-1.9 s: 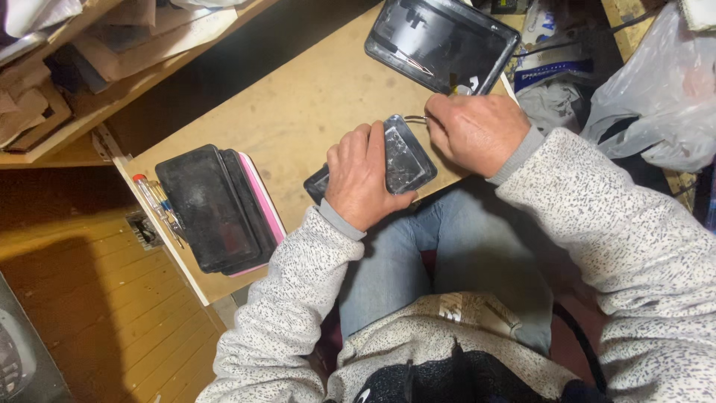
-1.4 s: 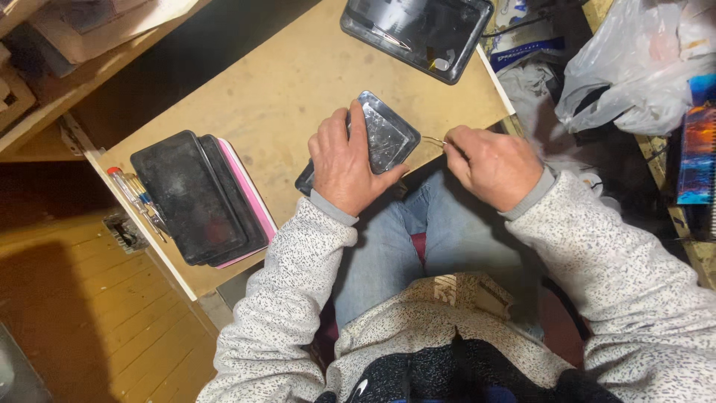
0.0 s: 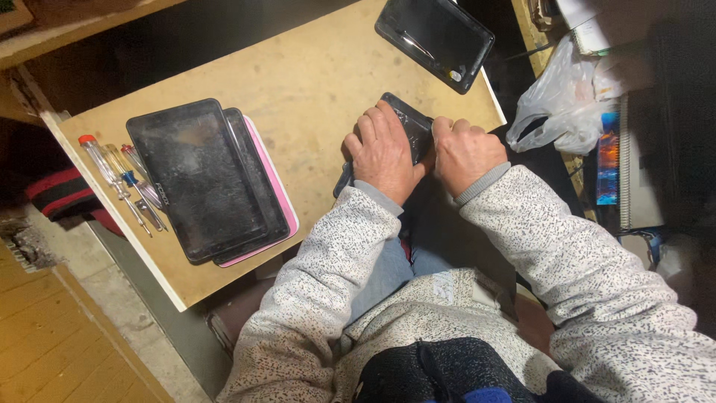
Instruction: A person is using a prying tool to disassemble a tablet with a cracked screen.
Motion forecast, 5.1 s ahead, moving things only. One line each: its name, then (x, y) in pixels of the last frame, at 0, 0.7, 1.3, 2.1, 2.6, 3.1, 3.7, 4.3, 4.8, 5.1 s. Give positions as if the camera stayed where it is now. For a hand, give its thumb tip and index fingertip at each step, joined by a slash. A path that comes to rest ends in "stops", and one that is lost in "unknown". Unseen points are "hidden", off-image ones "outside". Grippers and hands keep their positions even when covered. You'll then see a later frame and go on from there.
black tablet with cracked screen: (387, 151) (388, 152) (395, 150) (406, 145) (403, 149) (400, 153) (409, 153) (401, 148) stops
thin metal prying tool: (435, 122) (437, 118) (438, 132) (442, 133) (445, 134) (439, 141) (437, 140) (434, 141) (442, 138) (442, 140)
left hand: (420, 168)/(382, 104) (428, 160)/(384, 102) (432, 156)/(392, 98) (437, 154)/(434, 116) (422, 129)/(429, 120) (426, 129)/(427, 124) (439, 122)/(434, 108) (432, 114)/(423, 119) (418, 192)/(387, 123) (418, 184)/(390, 127)
right hand: (442, 140)/(449, 130) (442, 118)/(433, 117) (442, 137)/(446, 140) (442, 140)/(446, 143) (448, 138)/(456, 145) (440, 152)/(450, 155) (439, 147)/(446, 152) (436, 147)/(446, 151) (446, 141)/(456, 148) (442, 146)/(452, 152)

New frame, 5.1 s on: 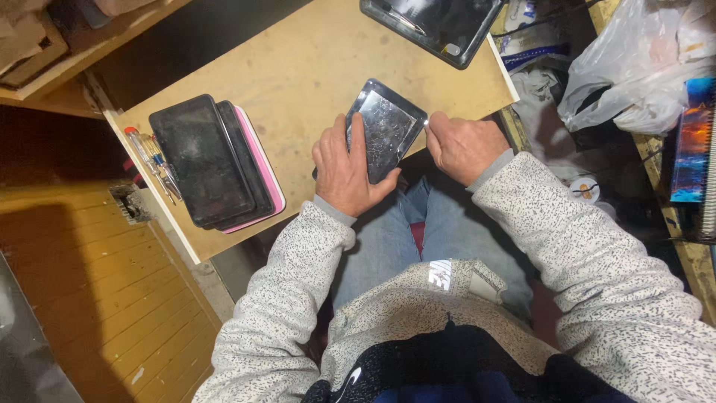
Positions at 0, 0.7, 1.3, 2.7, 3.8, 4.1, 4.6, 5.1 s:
black tablet with cracked screen: (373, 138) (371, 137) (369, 139) (371, 137) (409, 131) (376, 133) (342, 132) (335, 132)
thin metal prying tool: (427, 123) (424, 128) (417, 141) (407, 144) (444, 129) (413, 123) (374, 108) (365, 110)
left hand: (399, 170)/(357, 113) (400, 165)/(355, 113) (399, 166)/(352, 113) (388, 184)/(352, 129) (423, 203)/(395, 122) (397, 204)/(367, 127) (390, 189)/(339, 126) (379, 185)/(330, 122)
right hand: (424, 130)/(442, 135) (421, 139)/(441, 143) (416, 151)/(434, 157) (410, 154)/(425, 156) (446, 136)/(464, 141) (412, 132)/(431, 129) (375, 119)/(393, 113) (363, 135)/(380, 110)

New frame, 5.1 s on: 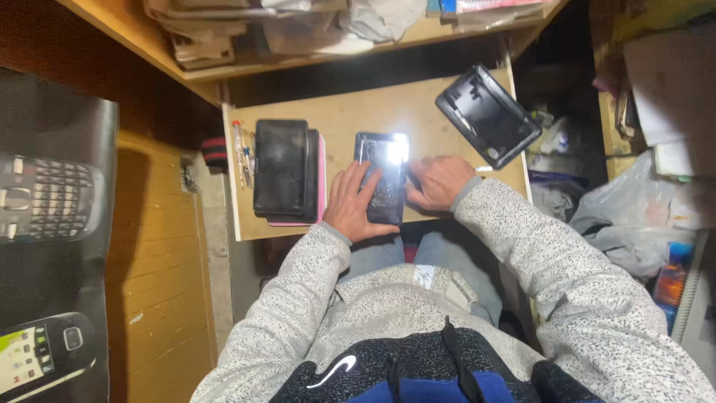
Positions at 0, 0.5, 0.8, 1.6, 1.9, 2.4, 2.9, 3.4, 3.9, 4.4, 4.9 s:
left hand: (399, 231)/(380, 171) (396, 226)/(375, 167) (402, 227)/(376, 167) (404, 225)/(369, 163) stops

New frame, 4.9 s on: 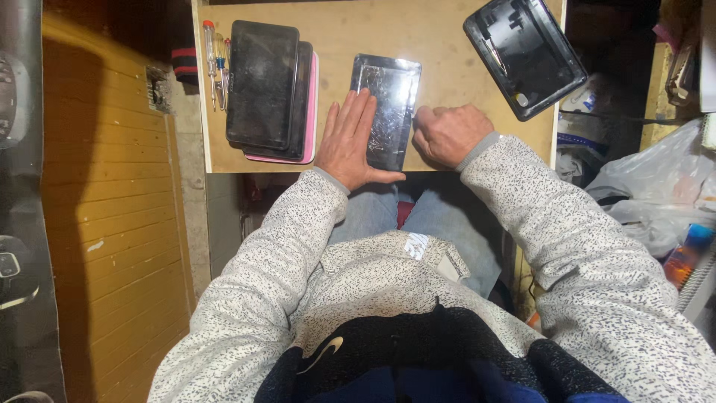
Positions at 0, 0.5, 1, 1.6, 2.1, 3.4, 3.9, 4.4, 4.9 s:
left hand: (407, 180)/(376, 98) (405, 179)/(375, 99) (406, 180)/(375, 98) (405, 180)/(375, 99) (408, 181)/(377, 101) (382, 195)/(386, 104) (408, 176)/(395, 95) stops

